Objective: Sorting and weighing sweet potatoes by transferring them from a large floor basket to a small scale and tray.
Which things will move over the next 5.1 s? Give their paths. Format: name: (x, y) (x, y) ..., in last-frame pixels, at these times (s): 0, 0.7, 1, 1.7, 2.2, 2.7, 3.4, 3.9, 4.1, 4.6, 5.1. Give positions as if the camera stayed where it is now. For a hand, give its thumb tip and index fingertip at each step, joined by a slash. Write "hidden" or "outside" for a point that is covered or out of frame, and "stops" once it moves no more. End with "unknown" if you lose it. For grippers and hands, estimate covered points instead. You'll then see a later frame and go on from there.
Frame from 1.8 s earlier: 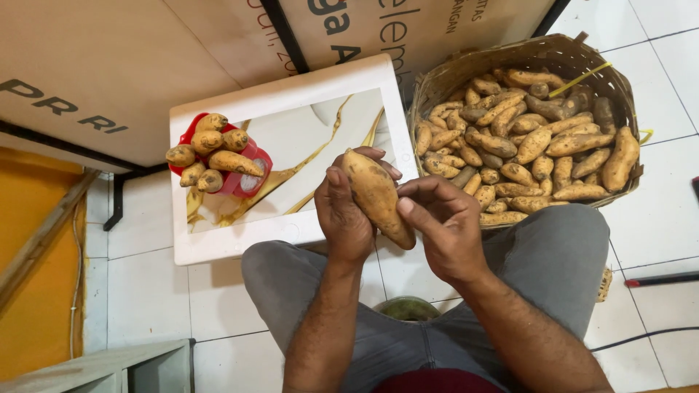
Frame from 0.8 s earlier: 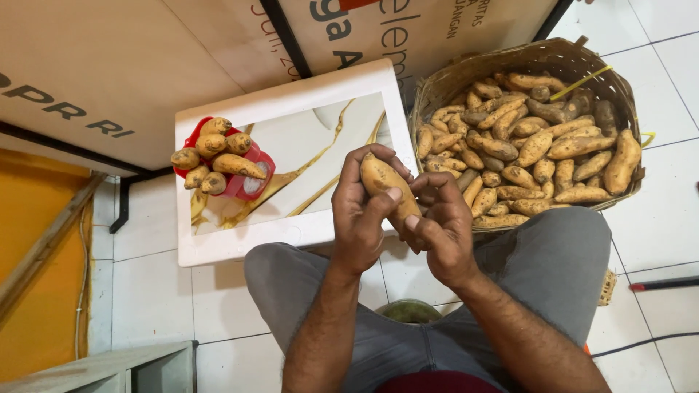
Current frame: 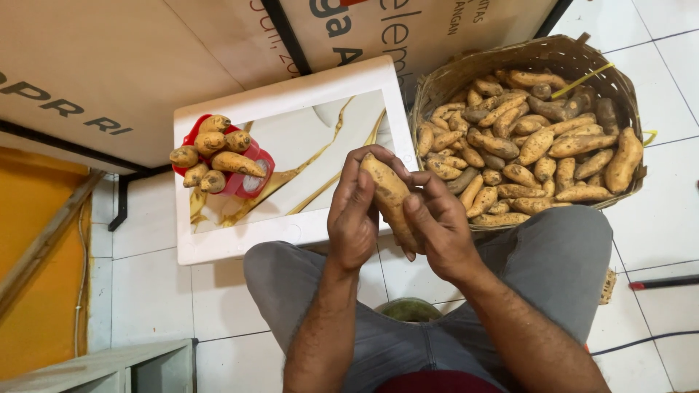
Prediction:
large tapered sweet potato: (391, 200) (386, 191) (391, 194) (391, 190) (388, 192) (387, 189) (385, 185) (386, 188) (389, 187) (378, 190) (378, 188)
left hand: (366, 173)/(389, 153) (407, 185)/(378, 139) (371, 165)/(386, 139) (390, 179)/(390, 143) (353, 162)/(386, 154) (399, 186)/(378, 143) (405, 186)/(380, 142) (365, 167)/(378, 148) (406, 189)/(370, 138) (343, 161)/(363, 138) (347, 164)/(362, 143)
right hand: (415, 197)/(397, 181) (421, 192)/(403, 181) (417, 192)/(404, 183) (412, 198)/(401, 187) (396, 206)/(392, 189) (392, 206)/(399, 179) (405, 198)/(404, 182) (401, 200)/(406, 184) (399, 206)/(407, 183) (413, 200)/(393, 180) (386, 209)/(389, 174)

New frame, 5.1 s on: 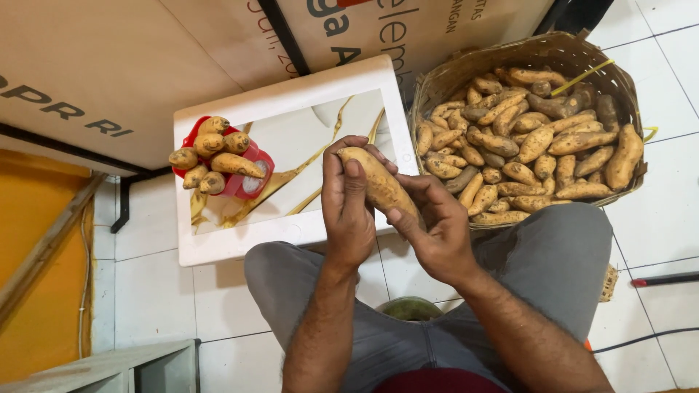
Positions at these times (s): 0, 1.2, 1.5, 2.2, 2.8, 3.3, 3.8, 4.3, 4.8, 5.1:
large tapered sweet potato: (381, 187) (370, 192) (383, 201) (389, 198) (388, 191) (396, 203) (395, 204) (387, 211) (393, 185) (376, 202)
left hand: (351, 162)/(366, 141) (331, 166)/(354, 147) (350, 180)/(376, 159) (350, 164)/(392, 155) (386, 174)/(389, 153) (373, 181)/(390, 155) (375, 175)/(384, 168) (361, 171)/(373, 167) (417, 190)/(384, 139) (367, 167)/(360, 164)
right hand: (389, 208)/(392, 172) (397, 226)/(384, 193) (412, 192)/(390, 197) (416, 188)/(389, 185) (400, 209)/(391, 178) (421, 194)/(385, 188) (396, 220)/(385, 176) (404, 205)/(372, 181) (420, 196)/(393, 183) (397, 227)/(381, 201)

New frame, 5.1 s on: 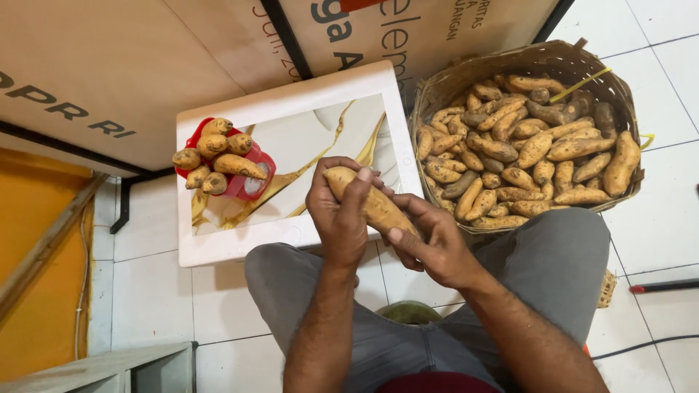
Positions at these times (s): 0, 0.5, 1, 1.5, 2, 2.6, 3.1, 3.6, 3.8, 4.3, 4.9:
large tapered sweet potato: (374, 205) (376, 195) (379, 197) (377, 198) (428, 181) (393, 185) (404, 192) (394, 215) (387, 206) (366, 194) (305, 194)
left hand: (364, 171)/(357, 168) (388, 184)/(369, 157) (386, 181)/(371, 151) (351, 171)/(365, 162) (401, 211)/(406, 184) (382, 189)/(391, 156) (399, 185)/(418, 168) (341, 175)/(402, 186) (333, 173)/(378, 166) (379, 187)/(326, 142) (241, 166)/(260, 179)
right hand: (394, 230)/(378, 205) (405, 209)/(392, 195) (405, 211)/(384, 191) (392, 219)/(392, 202) (433, 187)/(459, 146) (389, 213)/(406, 174) (411, 208)/(397, 195) (415, 211)/(392, 203) (407, 210)/(393, 200) (401, 197)/(386, 180) (322, 214)/(331, 174)

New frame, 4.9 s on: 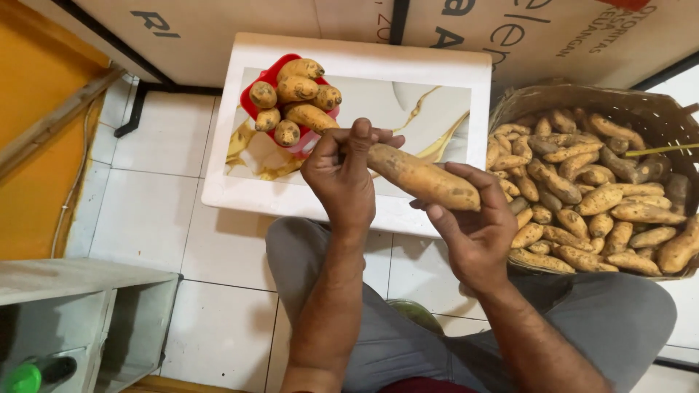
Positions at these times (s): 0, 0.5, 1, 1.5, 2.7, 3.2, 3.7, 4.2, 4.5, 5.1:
large tapered sweet potato: (421, 178) (399, 135) (358, 99) (317, 95) (280, 83) stops
small dark-spotted sweet potato: (262, 95) (262, 95) (266, 101) (271, 106) (266, 110) (272, 116) (269, 118) (267, 119) (264, 118) (258, 120)
left hand: (364, 123)/(373, 144) (386, 130)/(355, 69) (276, 115)/(252, 94) (284, 120)/(265, 96) (279, 122)/(256, 102) (285, 124)/(260, 101) (289, 115)/(259, 85) (278, 116)/(262, 88) (275, 117)/(259, 88) (275, 118)/(259, 93)
right hand: (429, 205)/(449, 164) (435, 163)/(445, 134) (389, 126)/(404, 91) (344, 119)/(352, 80) (288, 105)/(289, 71) (295, 112)/(280, 74) (307, 117)/(289, 66) (324, 123)/(302, 72) (310, 122)/(294, 68) (323, 121)/(303, 74)

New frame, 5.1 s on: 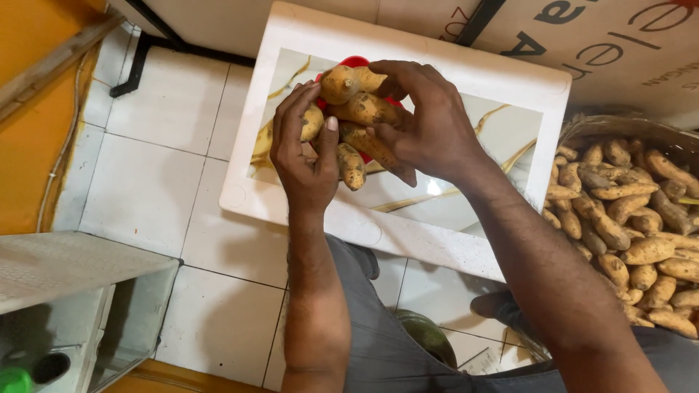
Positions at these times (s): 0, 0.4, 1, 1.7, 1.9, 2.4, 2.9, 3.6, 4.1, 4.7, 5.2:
curved orange sweet potato: hidden hidden hidden hidden hidden hidden hidden (563, 245) (563, 245) (563, 245) (524, 236)
small dark-spotted sweet potato: (310, 120) (300, 121) (300, 121) (307, 117) (307, 110) (303, 111) (297, 119) (305, 97) stops
left hand: (331, 121)/(318, 88) (315, 125)/(301, 92) (304, 158)/(290, 96) (310, 139)/(299, 101) (311, 128)/(301, 91) (305, 126)/(291, 84) (308, 152)/(286, 90) (326, 150)/(314, 110) (514, 185)/(523, 177) (562, 233)/(561, 228) (514, 256)/(509, 247)
right hand: (385, 131)/(375, 71) (381, 124)/(375, 68) (372, 115)/(369, 88) (336, 157)/(342, 144) (333, 154)/(338, 144) (333, 132)/(331, 129) (329, 145)/(337, 130) (443, 155)/(436, 157) (494, 220)/(492, 220) (592, 226)/(585, 219) (525, 240)/(526, 238)

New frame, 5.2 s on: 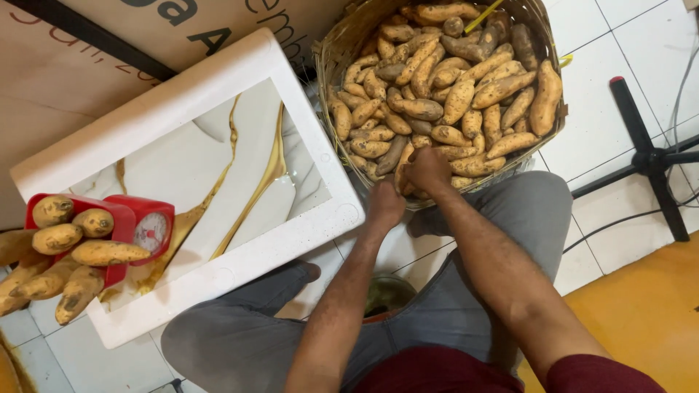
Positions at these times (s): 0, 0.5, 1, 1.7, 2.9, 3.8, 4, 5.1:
curved orange sweet potato: (404, 167) (391, 165) (394, 170) (374, 168) (327, 300) (328, 314) (327, 316) (319, 327)
left hand: (396, 198)/(394, 189) (388, 190)/(386, 176) (389, 185)/(387, 175) (356, 201)/(359, 158) (329, 281)/(327, 228) (321, 305)/(310, 244) (298, 287)/(305, 248) (282, 314)/(303, 255)
right hand: (408, 170)/(412, 164) (383, 173)/(399, 176) (386, 164)/(402, 171) (366, 184)/(395, 153) (388, 251)/(312, 265) (363, 235)/(308, 269) (362, 237)/(317, 309) (313, 290)/(308, 278)

